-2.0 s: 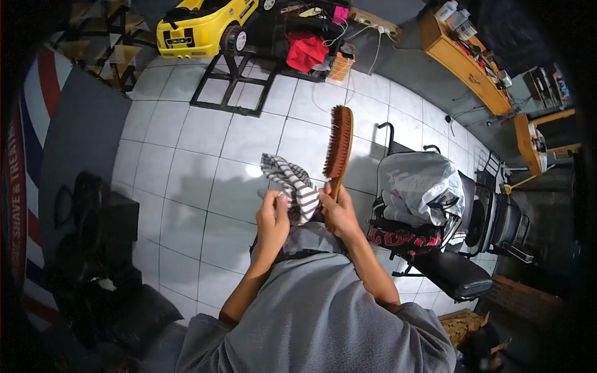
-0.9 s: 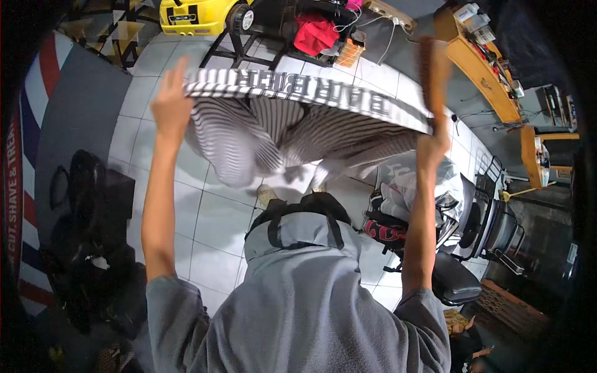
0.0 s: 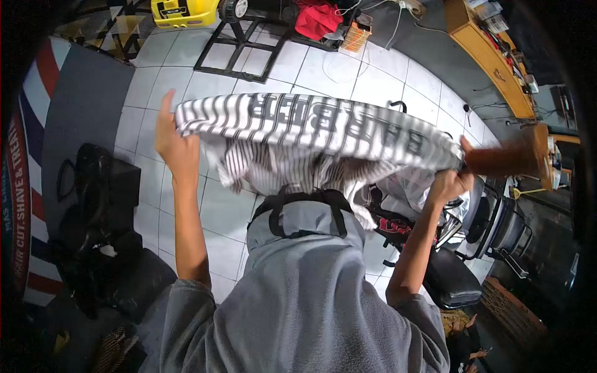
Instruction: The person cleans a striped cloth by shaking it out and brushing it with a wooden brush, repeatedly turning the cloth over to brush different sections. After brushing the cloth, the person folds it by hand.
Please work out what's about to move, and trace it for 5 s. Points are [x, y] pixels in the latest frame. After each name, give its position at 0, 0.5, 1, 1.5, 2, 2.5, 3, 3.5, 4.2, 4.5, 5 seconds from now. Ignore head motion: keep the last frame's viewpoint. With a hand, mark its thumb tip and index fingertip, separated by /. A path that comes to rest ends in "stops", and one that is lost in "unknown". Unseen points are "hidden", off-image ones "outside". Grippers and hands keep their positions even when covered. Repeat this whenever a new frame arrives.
striped barber cape: [312, 140] [295, 161] [310, 142] [286, 173] [295, 169] [309, 167] [285, 158] [281, 173] [324, 147] [320, 89] [305, 150]
wooden brush: [494, 162] [367, 176] [408, 164] [388, 149] [403, 144] [392, 157] [346, 157] [360, 171] [444, 119] [542, 178] [379, 198]
left hand: [195, 122]/[179, 98] [233, 208]/[231, 203] [241, 162]/[231, 143] [212, 170]/[215, 159] [271, 150]/[277, 143] [271, 137]/[276, 134] [308, 208]/[322, 195] [215, 137]/[220, 114] [188, 103]/[197, 78] [148, 38]/[117, 11] [210, 186]/[217, 170]
right hand: [456, 156]/[459, 141] [374, 204]/[376, 202] [399, 172]/[402, 162] [368, 185]/[366, 186] [355, 183]/[347, 172] [366, 207]/[369, 176] [329, 198]/[321, 185] [381, 199]/[382, 187] [452, 156]/[456, 136] [511, 153]/[509, 148] [384, 228]/[384, 220]

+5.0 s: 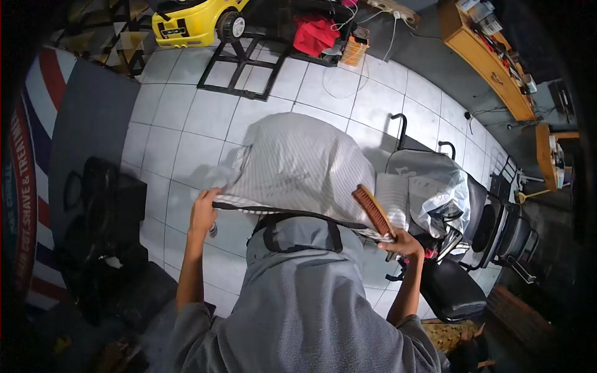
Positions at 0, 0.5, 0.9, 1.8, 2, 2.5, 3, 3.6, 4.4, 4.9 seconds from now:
striped barber cape: [300, 170] [303, 166] [312, 155] [307, 165] [308, 172] [343, 147] [335, 160] [350, 220] [319, 160] [306, 163]
wooden brush: [376, 214] [389, 192] [373, 156] [337, 174] [341, 169] [323, 162] [395, 142] [349, 179] [385, 126] [327, 137]
left hand: [211, 205]/[217, 190] [251, 213]/[250, 203] [286, 183]/[284, 169] [293, 189]/[300, 170] [289, 157]/[294, 147] [338, 88]/[326, 70] [325, 105]/[328, 90] [359, 203]/[368, 147] [330, 217]/[333, 188] [322, 224]/[325, 215]
right hand: [381, 244]/[381, 236] [386, 220]/[388, 213] [357, 188]/[359, 184] [336, 200]/[338, 197] [352, 191]/[342, 198] [330, 169]/[322, 189] [403, 164]/[379, 181] [346, 194]/[351, 201] [371, 161]/[377, 156] [320, 188]/[328, 173]

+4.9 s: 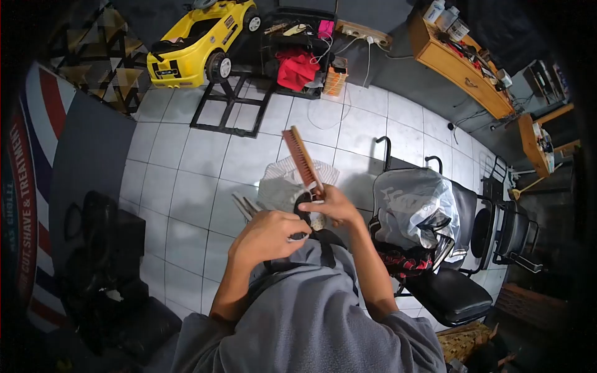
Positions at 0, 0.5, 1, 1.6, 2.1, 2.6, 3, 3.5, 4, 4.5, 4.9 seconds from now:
striped barber cape: [287, 189] [287, 190] [303, 185] [309, 192] [291, 199] [301, 205] [291, 193] [303, 182] [294, 182] [273, 184] [292, 174]
wooden brush: [306, 166] [346, 153] [398, 151] [366, 137] [346, 150] [321, 166] [321, 212] [327, 191] [337, 155] [317, 218] [341, 149]
left hand: [304, 240]/[306, 232] [265, 221]/[260, 203] [310, 198]/[307, 179] [309, 151]/[317, 164] [263, 159]/[280, 134] [297, 165]/[305, 158] [264, 164]/[262, 125] [289, 165]/[279, 130] [285, 164]/[269, 124] [258, 162]/[226, 122] [285, 150]/[250, 127]
right hand: [303, 211]/[310, 198] [323, 181]/[334, 183] [350, 167]/[364, 178] [377, 164]/[368, 175] [327, 226]/[332, 228] [332, 203]/[312, 204] [322, 218]/[327, 222] [308, 203]/[297, 209] [345, 178]/[334, 188] [311, 213]/[314, 216] [342, 184]/[333, 196]

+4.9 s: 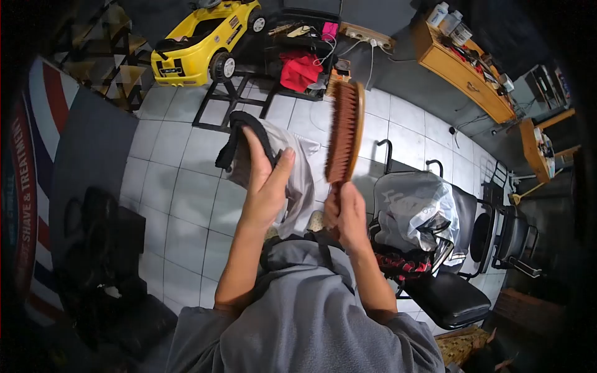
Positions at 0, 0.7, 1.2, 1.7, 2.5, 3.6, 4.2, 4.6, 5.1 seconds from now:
striped barber cape: [294, 173] [291, 161] [276, 170] [313, 181] [316, 195] [309, 196] [312, 200] [328, 188] [310, 188]
wooden brush: [343, 149] [345, 151] [321, 215] [311, 141] [313, 193] [317, 218] [347, 130] [415, 114] [369, 136]
left hand: [288, 149]/[254, 126] [291, 146]/[248, 118] [262, 162]/[235, 122] [318, 160]/[310, 124] [309, 169]/[319, 158] [277, 168]/[290, 160] [284, 196]/[290, 185] [310, 189]/[307, 184] [306, 154]/[305, 151]
right hand: [344, 184]/[334, 196] [346, 181]/[335, 194] [328, 220]/[334, 227] [313, 190]/[303, 196] [325, 198]/[318, 215] [322, 221]/[330, 225] [329, 177]/[338, 167] [363, 150]/[381, 147] [314, 218]/[316, 223]

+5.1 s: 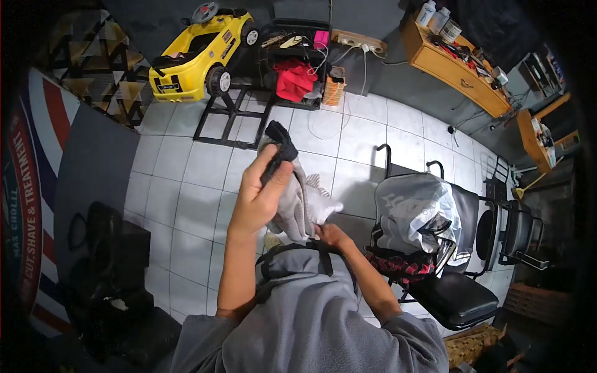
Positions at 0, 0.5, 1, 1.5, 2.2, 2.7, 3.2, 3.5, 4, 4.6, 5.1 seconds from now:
striped barber cape: [297, 196] [283, 193] [237, 173] [270, 173] [287, 192] [276, 194] [285, 208] [282, 207] [270, 210] [275, 208] [257, 208]
wooden brush: [357, 141] [326, 161] [316, 228] [309, 138] [314, 159] [318, 218] [354, 167] [337, 156] [299, 182] [258, 221] [286, 194]
left hand: [290, 164]/[291, 160] [267, 164]/[273, 168] [191, 168]/[198, 141] [249, 192]/[235, 141] [256, 200]/[262, 160] [248, 195]/[251, 173] [264, 201]/[275, 197] [253, 196]/[265, 190] [246, 204]/[245, 195] [254, 217]/[260, 215] [249, 194]/[248, 188]
right hand: [313, 226]/[316, 230] [337, 181]/[326, 198] [322, 234]/[336, 237] [319, 175]/[312, 191] [337, 180]/[326, 195] [320, 222]/[328, 225] [309, 221]/[303, 191] [310, 195]/[326, 197] [294, 215]/[302, 218] [267, 245]/[272, 245] [300, 206]/[295, 223]

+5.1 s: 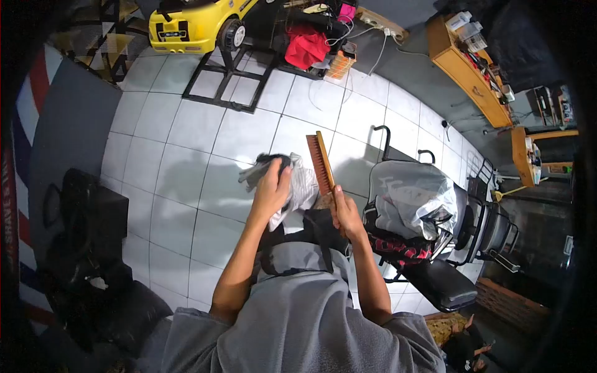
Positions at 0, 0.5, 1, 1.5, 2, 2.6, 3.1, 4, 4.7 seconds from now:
striped barber cape: [294, 186] [371, 184] [463, 191] [457, 183] [470, 182] [445, 185] [423, 201] [410, 166] [396, 170]
wooden brush: [323, 173] [385, 151] [353, 175] [435, 143] hidden hidden [436, 137] [415, 123] [405, 141]
left hand: [287, 169]/[282, 162] [382, 148]/[381, 138] [466, 166]/[452, 139] [462, 170]/[451, 138] [473, 173]/[459, 118] [461, 168]/[442, 114] [438, 198]/[432, 149] [438, 183]/[424, 129] [414, 156]/[391, 106]
right hand: [340, 188]/[329, 205] [395, 175]/[382, 192] [364, 190]/[363, 191] [435, 173]/[418, 175] [368, 195]/[371, 201] [355, 190]/[349, 188] [435, 158]/[421, 177] [397, 181]/[381, 178] [384, 172]/[370, 184]

